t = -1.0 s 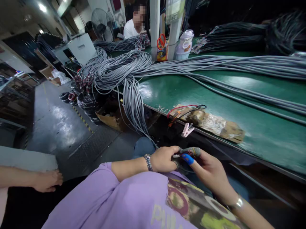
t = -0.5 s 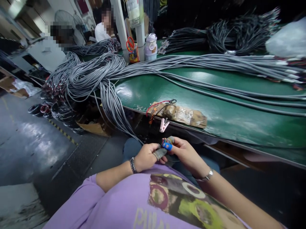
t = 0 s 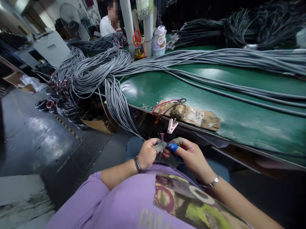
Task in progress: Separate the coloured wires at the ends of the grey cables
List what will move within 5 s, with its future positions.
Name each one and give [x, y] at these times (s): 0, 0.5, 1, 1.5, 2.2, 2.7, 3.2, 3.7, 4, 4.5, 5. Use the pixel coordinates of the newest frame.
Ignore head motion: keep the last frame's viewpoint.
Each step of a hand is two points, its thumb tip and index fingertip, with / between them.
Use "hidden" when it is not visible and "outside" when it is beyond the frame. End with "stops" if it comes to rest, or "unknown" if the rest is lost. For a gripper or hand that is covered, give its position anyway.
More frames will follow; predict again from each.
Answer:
left hand: [169, 143]/[166, 148] [168, 147]/[165, 153] [168, 145]/[165, 153] [166, 144]/[163, 149] [167, 146]/[163, 151] [167, 146]/[162, 150] [166, 146]/[162, 151] [164, 144]/[162, 149] [165, 143]/[161, 149] [163, 141]/[160, 146] [163, 141]/[159, 146]
right hand: [169, 145]/[171, 148] [166, 144]/[165, 143] [168, 143]/[169, 146] [169, 143]/[170, 146] [171, 139]/[170, 140] [165, 144]/[167, 146] [165, 142]/[164, 142] [165, 141]/[166, 143] [165, 142]/[166, 144] [165, 142]/[168, 145] [181, 129]/[175, 135]

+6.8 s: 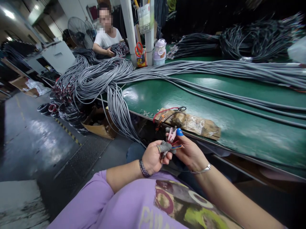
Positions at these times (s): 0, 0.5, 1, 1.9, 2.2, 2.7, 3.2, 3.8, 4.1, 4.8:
grey cable with coloured wires: [167, 146] [167, 153] [166, 148] [165, 149] [164, 151] [166, 155] [168, 147] [166, 151] [166, 151] [160, 148]
left hand: [172, 144]/[169, 148] [171, 150]/[169, 154] [170, 145]/[167, 150] [169, 147]/[166, 152] [168, 149]/[165, 156] [173, 155]/[168, 160] [174, 147]/[172, 152] [171, 148]/[168, 154] [174, 154]/[170, 159] [165, 148]/[163, 153]
right hand: [176, 127]/[169, 133] [178, 128]/[170, 134] [176, 127]/[170, 133] [183, 127]/[169, 132] [182, 140]/[169, 147] [171, 147]/[172, 150] [179, 129]/[171, 138] [189, 135]/[172, 140] [173, 150]/[174, 154] [169, 148]/[171, 153]

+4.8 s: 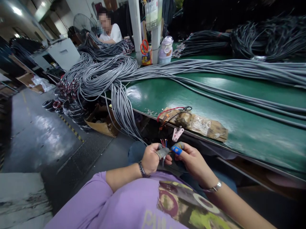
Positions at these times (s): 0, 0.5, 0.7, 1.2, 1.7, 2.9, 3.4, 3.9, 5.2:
grey cable with coloured wires: [164, 148] [165, 149] [164, 148] [166, 145] [171, 146] [171, 146] [168, 146] [170, 144] [168, 146]
left hand: [169, 148]/[167, 152] [171, 150]/[168, 154] [169, 148]/[167, 153] [171, 146]/[168, 151] [178, 146]/[174, 151] [177, 146]/[173, 150] [174, 147]/[170, 152] [176, 144]/[173, 149] [174, 145]/[170, 150]
right hand: [173, 148]/[175, 153] [168, 145]/[170, 149] [169, 146]/[172, 150] [188, 131]/[176, 137] [182, 126]/[175, 133] [182, 128]/[174, 134] stops

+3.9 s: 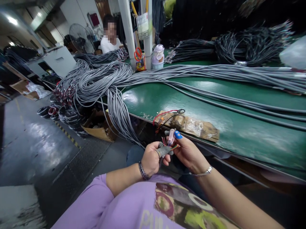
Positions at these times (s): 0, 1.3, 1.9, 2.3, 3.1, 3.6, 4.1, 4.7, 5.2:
grey cable with coloured wires: [165, 147] [163, 149] [165, 148] [163, 151] [163, 155] [160, 152] stops
left hand: [171, 146]/[168, 152] [169, 148]/[166, 153] [171, 148]/[168, 152] [169, 153]/[165, 158] [173, 156]/[170, 161] [166, 152]/[166, 157] [169, 156]/[168, 159] [166, 154]/[164, 158] [164, 152]/[162, 156]
right hand: [175, 132]/[170, 138] [176, 131]/[169, 136] [176, 130]/[169, 135] [173, 146]/[168, 151] [169, 155]/[172, 158] [166, 151]/[169, 155] [162, 151]/[162, 152] [165, 150]/[165, 153] [165, 151]/[166, 155]

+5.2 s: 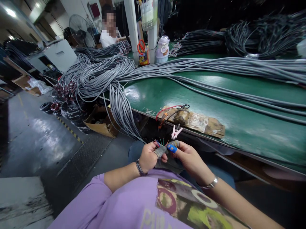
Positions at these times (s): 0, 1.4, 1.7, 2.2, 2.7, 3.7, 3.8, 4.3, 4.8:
grey cable with coloured wires: [162, 146] [167, 141] [167, 145] [166, 143] [167, 143] [168, 142] [168, 143] [166, 142] [165, 141]
left hand: [167, 147]/[165, 151] [174, 144]/[172, 147] [176, 148]/[172, 153] [175, 143]/[173, 148] [175, 143]/[174, 148] [176, 143]/[173, 147] [175, 144]/[173, 149] [173, 143]/[172, 147] [173, 143]/[171, 147]
right hand: [168, 146]/[169, 150] [181, 125]/[172, 131] [184, 126]/[174, 132] [181, 128]/[175, 135] [181, 125]/[172, 131] [183, 124]/[173, 130] [184, 124]/[173, 130] [183, 127]/[173, 133] [182, 125]/[172, 130]

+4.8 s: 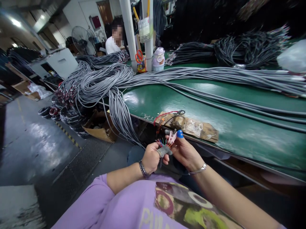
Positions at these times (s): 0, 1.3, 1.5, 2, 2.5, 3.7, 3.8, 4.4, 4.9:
grey cable with coloured wires: [163, 146] [163, 147] [162, 148] [161, 146] [161, 149] [165, 146] [165, 146] [159, 150] [151, 144]
left hand: [170, 147]/[168, 151] [171, 147]/[169, 152] [168, 148]/[166, 152] [165, 147]/[164, 151] [165, 153]/[162, 156] [170, 148]/[168, 153] [169, 149]/[168, 154] [165, 152]/[163, 157] [162, 144]/[161, 145]
right hand: [178, 130]/[169, 135] [177, 134]/[168, 137] [181, 133]/[173, 138] [178, 132]/[173, 137] [166, 147]/[165, 147] [179, 129]/[170, 135] [178, 129]/[171, 133] [185, 135]/[176, 141] [221, 123]/[221, 128]

